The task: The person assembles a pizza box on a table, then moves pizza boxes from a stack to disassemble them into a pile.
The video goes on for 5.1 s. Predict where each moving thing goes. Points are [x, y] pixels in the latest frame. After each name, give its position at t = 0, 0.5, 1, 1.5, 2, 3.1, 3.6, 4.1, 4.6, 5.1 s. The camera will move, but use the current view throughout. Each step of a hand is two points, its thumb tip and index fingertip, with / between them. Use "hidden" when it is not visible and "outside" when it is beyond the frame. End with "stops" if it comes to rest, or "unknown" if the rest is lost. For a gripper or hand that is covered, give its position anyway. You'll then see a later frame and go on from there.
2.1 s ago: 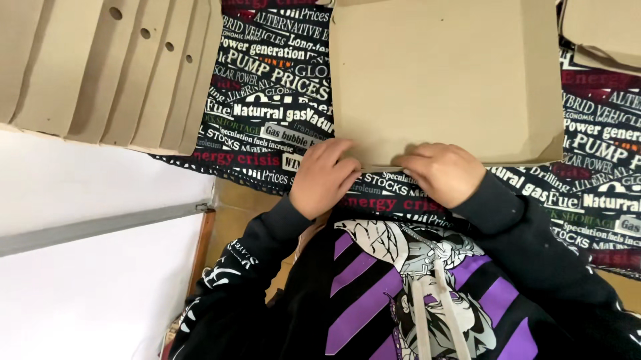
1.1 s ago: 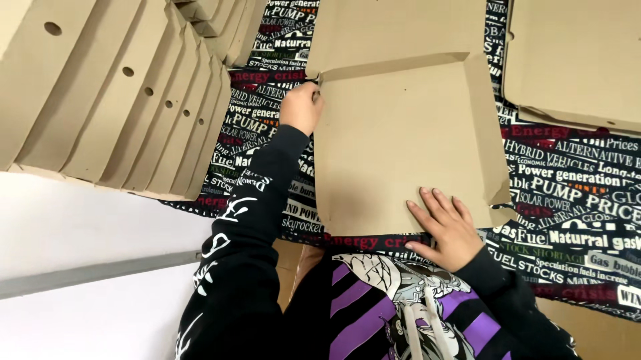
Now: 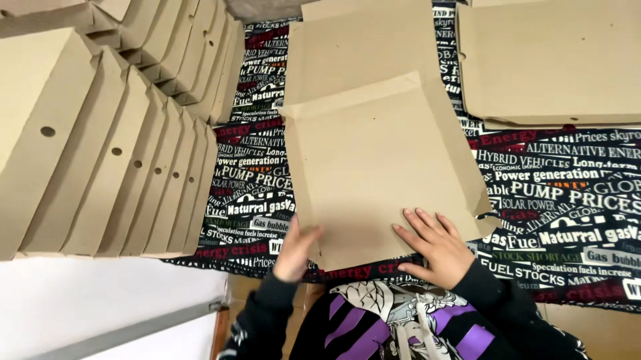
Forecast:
brown cardboard pizza box base: [381, 172] [384, 158] [361, 67] [366, 56] [369, 55] [354, 57] stops
brown cardboard pizza box lid: hidden hidden outside outside outside outside outside outside [360, 101] [362, 173]
left hand: [316, 228]/[307, 208] [309, 219]/[309, 205] [294, 117]/[291, 109] [294, 106]/[298, 112] [356, 118]/[365, 110] outside outside outside [264, 185]/[272, 181] [282, 229]/[272, 202]
right hand: [398, 270]/[394, 228] [403, 258]/[403, 218] [426, 244]/[436, 210] [426, 241]/[436, 204] [423, 243]/[433, 204] unknown

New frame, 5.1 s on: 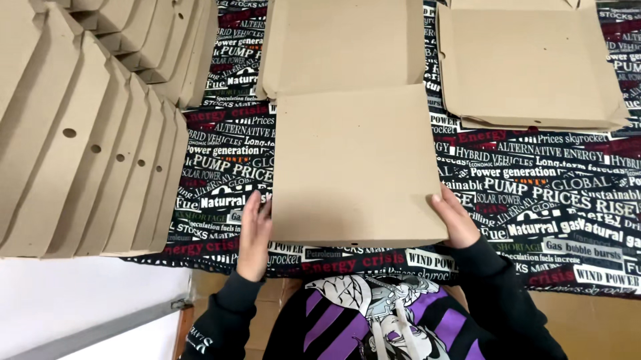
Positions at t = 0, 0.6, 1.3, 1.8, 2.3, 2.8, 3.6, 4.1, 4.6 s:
brown cardboard pizza box lid: [353, 165] [353, 176] [330, 191] [423, 154] [622, 169] [562, 136] stops
brown cardboard pizza box base: hidden hidden hidden [288, 240] [338, 185] [348, 187] [345, 186] [351, 189] [337, 195]
left hand: [271, 222]/[257, 193] [260, 220]/[261, 202] [245, 223]/[253, 201] [250, 240]/[267, 190] [265, 220]/[257, 207] [253, 161]/[245, 147] [253, 151]/[243, 117] [288, 282]/[277, 282] [272, 294]/[271, 290]
right hand: [434, 195]/[435, 176] [442, 204]/[425, 192] [429, 219]/[416, 200] [546, 251]/[547, 205] [591, 195]/[598, 212] [458, 230]/[471, 196] [419, 272]/[434, 213] [422, 260]/[431, 215] [427, 269]/[448, 246]

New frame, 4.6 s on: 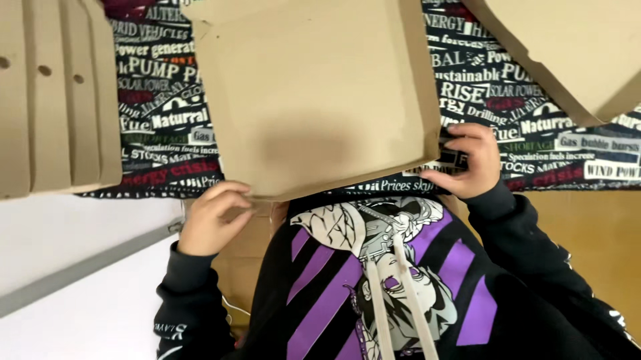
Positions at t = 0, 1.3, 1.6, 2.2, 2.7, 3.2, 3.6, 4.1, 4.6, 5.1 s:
brown cardboard pizza box base: [316, 92] [308, 89] [307, 89] outside outside outside outside outside outside outside
left hand: [251, 211]/[250, 206] [224, 160]/[210, 183] [207, 168]/[211, 163] [281, 56]/[271, 43] outside outside outside outside outside outside
right hand: [421, 171]/[448, 143] [443, 129]/[450, 105] [422, 125]/[424, 123] [431, 1]/outside [432, 21]/outside [416, 37]/[417, 9] [416, 42]/[418, 14] [416, 44]/[419, 17] [414, 46]/[415, 18] [411, 46]/[412, 20]

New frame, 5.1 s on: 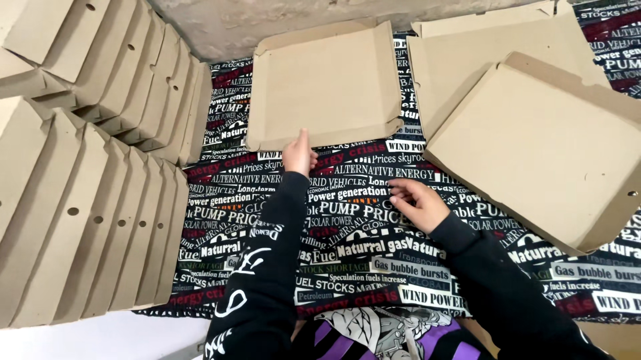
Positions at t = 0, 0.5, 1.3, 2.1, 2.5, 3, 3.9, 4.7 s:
brown cardboard pizza box lid: [539, 150] [539, 150] [539, 150] [503, 196] [508, 200] [501, 201] [508, 227] [509, 212]
brown cardboard pizza box base: [324, 88] [326, 88] [314, 95] [317, 127] stops
left hand: [306, 128]/[312, 150] [339, 136]/[344, 129] [312, 153]/[316, 134] [400, 254]/[395, 250] [394, 252]/[396, 254] [394, 237]/[400, 205] [423, 282]/[414, 272] [414, 277]/[406, 274]
right hand: [393, 199]/[391, 181] [393, 202]/[391, 184] [404, 203]/[403, 182] [473, 273]/[463, 269] [472, 272]/[459, 267] [580, 249]/[628, 215] [462, 304]/[464, 274] [464, 295]/[458, 282]

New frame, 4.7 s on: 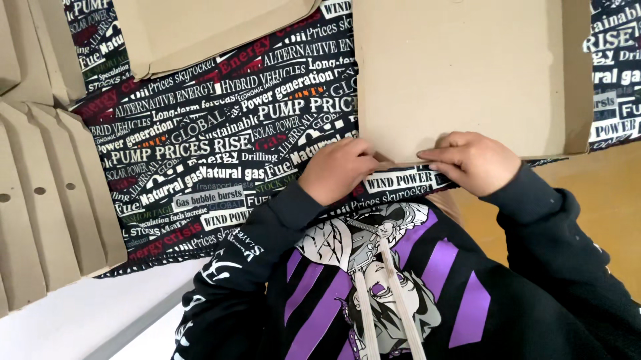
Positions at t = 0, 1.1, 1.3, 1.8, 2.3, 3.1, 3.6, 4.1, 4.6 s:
brown cardboard pizza box lid: [471, 70] [494, 57] [486, 61] [489, 63] [482, 74] [479, 71] [476, 76] outside outside
left hand: [375, 165]/[367, 164] outside [394, 104]/[404, 93] [389, 165]/[377, 160] [362, 174]/[355, 152] [355, 157]/[361, 148] [361, 172]/[364, 158] [373, 125]/[388, 117] [410, 8]/outside
right hand: [429, 169]/[422, 158] [440, 206]/[424, 165] [439, 188]/[429, 149] [429, 156]/[428, 152] [492, 153]/[491, 146] [537, 164]/[560, 176] [563, 152]/[580, 161] outside outside

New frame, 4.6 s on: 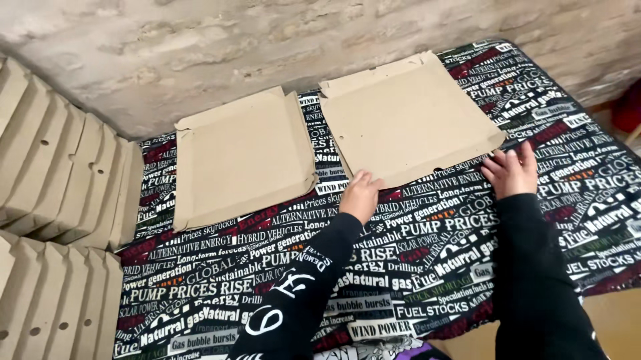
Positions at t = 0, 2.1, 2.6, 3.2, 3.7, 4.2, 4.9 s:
brown cardboard pizza box lid: [409, 120] hidden hidden [390, 140] stops
closed brown pizza box: hidden outside outside outside [233, 257] [236, 250] [241, 251]
left hand: [376, 188]/[381, 183] outside outside outside [169, 341]/[173, 332] [139, 334]/[163, 329] [149, 333]/[150, 342]

